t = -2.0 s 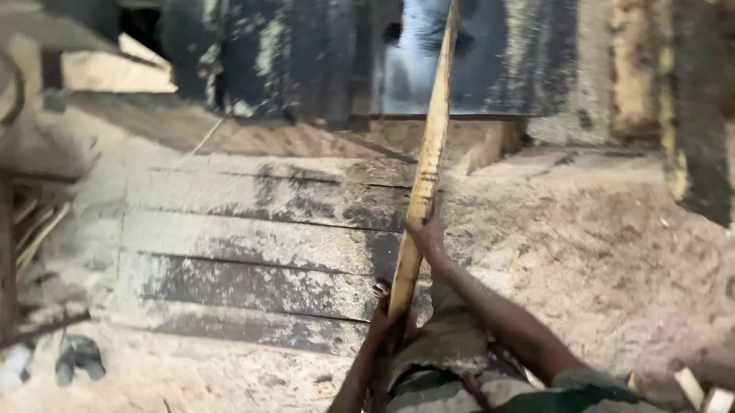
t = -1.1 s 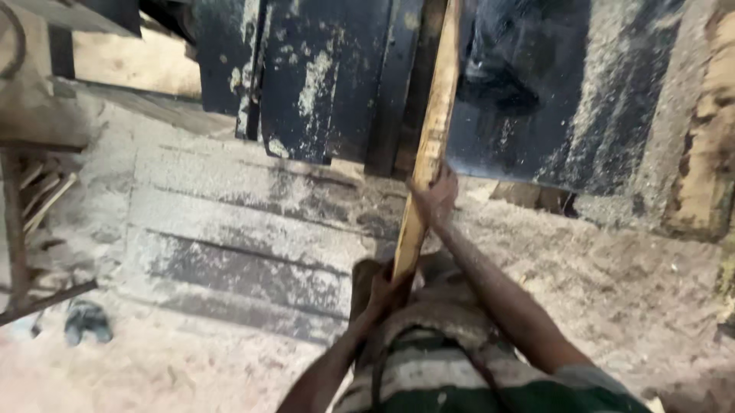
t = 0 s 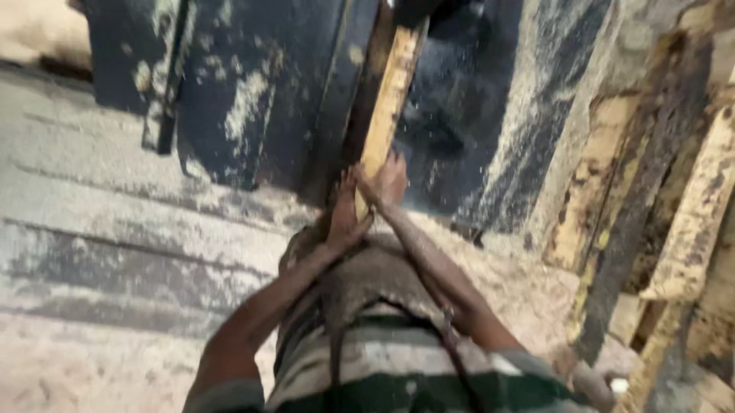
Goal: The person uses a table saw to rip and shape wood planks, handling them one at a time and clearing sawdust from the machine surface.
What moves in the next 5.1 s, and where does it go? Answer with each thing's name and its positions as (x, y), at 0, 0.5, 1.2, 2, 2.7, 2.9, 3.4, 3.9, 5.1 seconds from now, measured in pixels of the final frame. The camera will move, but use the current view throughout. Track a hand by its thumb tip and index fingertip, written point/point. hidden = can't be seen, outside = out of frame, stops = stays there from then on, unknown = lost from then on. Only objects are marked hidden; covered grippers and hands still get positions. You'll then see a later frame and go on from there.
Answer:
long pale wooden plank: (389, 103) (391, 93) (402, 45) outside (460, 140) (438, 181) (415, 258) (426, 296) (430, 155)
long dark guide strip: (363, 98) (363, 98) (363, 98) (363, 98) (363, 98) (363, 98) (363, 98) (373, 195) (343, 191)
left hand: (374, 208)/(354, 167) (382, 171)/(359, 129) (359, 130)/(348, 105) (314, 188)/(314, 182) (292, 260)/(288, 249) (312, 271)/(308, 262) (354, 328)/(354, 322) (354, 204)/(345, 194) (328, 254)/(326, 255)
right hand: (360, 159)/(390, 142) (362, 123)/(400, 112) (392, 87)/(408, 71) (443, 159)/(458, 144) (433, 207)/(481, 195) (398, 255)/(439, 235) (374, 336)/(381, 319) (422, 410)/(435, 386) (443, 222)/(459, 205)

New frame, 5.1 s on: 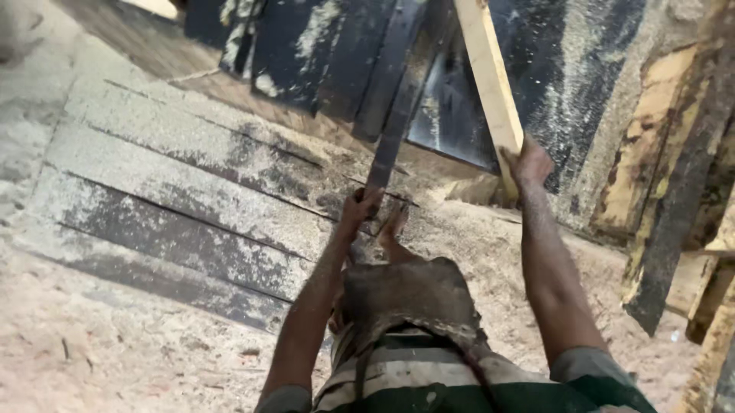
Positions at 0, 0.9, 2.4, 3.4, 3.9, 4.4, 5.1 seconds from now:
long pale wooden plank: (488, 75) (438, 68) outside outside stops
thin slab with dark bark: (683, 189) (683, 189) (683, 189) (683, 189) (612, 146) (508, 115) (383, 122)
long dark guide strip: (404, 98) (401, 73) stops
left hand: (379, 186)/(376, 190) (399, 184)/(402, 179) (429, 46)/(420, 26) (418, 199)/(435, 176) (449, 186)/(449, 178) (419, 203)/(412, 211) (338, 266)/(340, 260)
right hand: (499, 152)/(517, 133) (403, 167)/(425, 146) (464, 156)/(465, 142) (576, 232)/(616, 235) (561, 224)/(636, 224) (449, 184)/(437, 185) (354, 161)/(386, 148)

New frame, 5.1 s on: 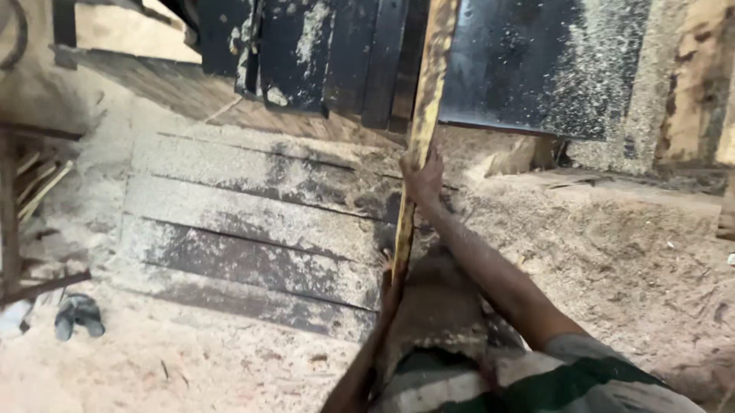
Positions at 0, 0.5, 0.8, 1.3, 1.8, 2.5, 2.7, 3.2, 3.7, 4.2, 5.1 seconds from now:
thin slab with dark bark: (425, 115) (412, 51) (413, 12) outside outside outside outside hidden hidden hidden hidden
short thick yellow wood slab: outside outside outside outside outside outside outside (708, 74) (479, 157) (460, 112) (478, 20)
left hand: (400, 270)/(401, 263) (399, 197)/(401, 204) (404, 133)/(404, 158) (401, 99)/(382, 72) (417, 41)/(374, 0) (380, 189)/(372, 178) (389, 195)/(383, 187) (429, 189)/(421, 177) (450, 241)/(443, 223) (442, 199)/(426, 186) (471, 122)/(440, 82)
right hand: (401, 159)/(432, 140) (400, 81)/(432, 54) (400, 1)/outside (391, 61)/(416, 47) (471, 101)/(485, 89) outside outside (638, 116)/outside (469, 227)/(504, 202) (462, 177)/(487, 152) (488, 58)/(511, 34)

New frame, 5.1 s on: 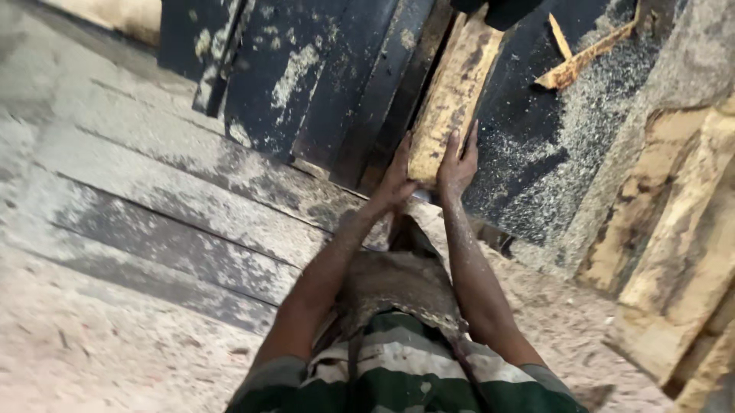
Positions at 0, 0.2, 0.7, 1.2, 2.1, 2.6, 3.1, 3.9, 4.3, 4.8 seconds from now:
short thick yellow wood slab: (455, 98) (464, 80) (474, 56) (476, 33) (447, 28) (456, 40) (466, 24) outside (507, 62) (432, 137)
left hand: (425, 178)/(410, 136) (432, 154)/(419, 110) (446, 121)/(434, 83) (437, 90)/(441, 57) (312, 106)/(286, 88) (314, 107)/(292, 89) (316, 85)/(299, 71) (309, 90)/(293, 73) (411, 170)/(414, 156) (392, 248)/(385, 211)
right hand: (456, 133)/(477, 120) (468, 103)/(489, 91) (476, 80)/(502, 74) (486, 43)/(509, 42) (477, 2)/(496, 5) (497, 11)/(510, 13) outside (537, 118)/(543, 100) (485, 79)/(553, 71) (391, 190)/(450, 176)

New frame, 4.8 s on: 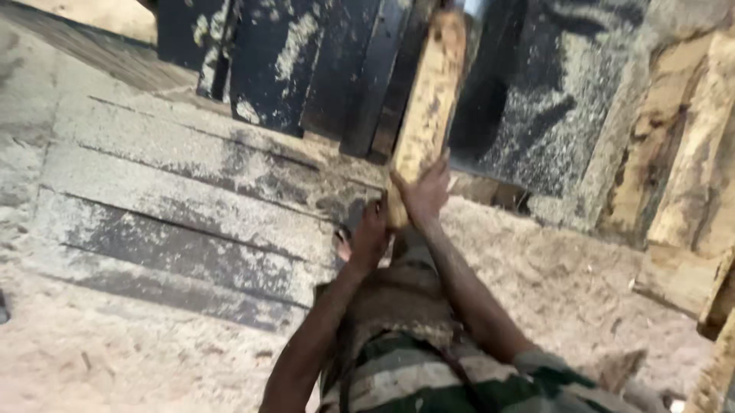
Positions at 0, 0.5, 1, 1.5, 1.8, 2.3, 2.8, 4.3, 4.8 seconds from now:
short thick yellow wood slab: (427, 115) (416, 62) (423, 60) (439, 6) outside outside outside (405, 107) (428, 61)
left hand: (398, 232)/(388, 196) (389, 163)/(375, 126) (381, 140)/(380, 110) (401, 51)/(406, 13) (406, 27)/(411, 5) (356, 168)/(356, 155) (376, 229)/(377, 214) (378, 194)/(380, 170) (411, 111)/(403, 78)
right hand: (392, 174)/(450, 153) (383, 108)/(445, 90) (438, 112)/(440, 107) (465, 16)/(466, 23) outside outside (483, 74)/(510, 65) (419, 154)/(421, 144) (453, 68)/(448, 65)

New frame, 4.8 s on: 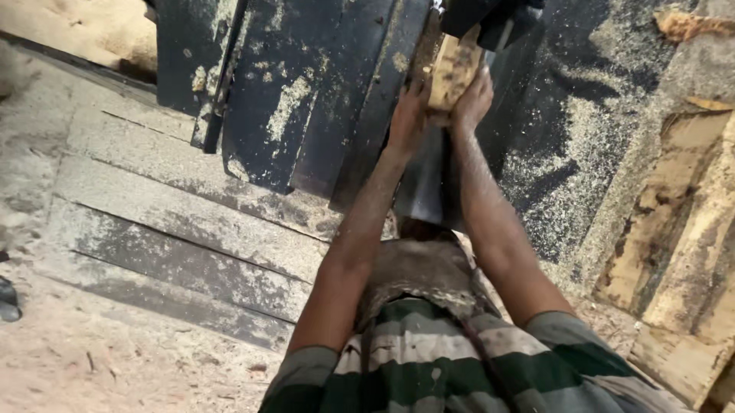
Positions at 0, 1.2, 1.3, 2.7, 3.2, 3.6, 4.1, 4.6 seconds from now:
short thick yellow wood slab: (455, 69) (459, 76) (459, 76) (428, 178) (432, 154) (440, 141) (469, 108) (475, 86)
left hand: (436, 119)/(430, 85) (335, 307)/(332, 308) (331, 297)/(329, 293) (392, 297)/(386, 266) (415, 227)/(411, 196) (409, 216)/(413, 191) (462, 138)/(461, 110) (374, 293)/(375, 281)
right hand: (481, 77)/(476, 74) (486, 197)/(517, 178) (485, 197)/(514, 178) (400, 216)/(444, 197) (424, 142)/(464, 127) (451, 193)/(439, 179) (498, 111)/(484, 103) (536, 70)/(527, 68)

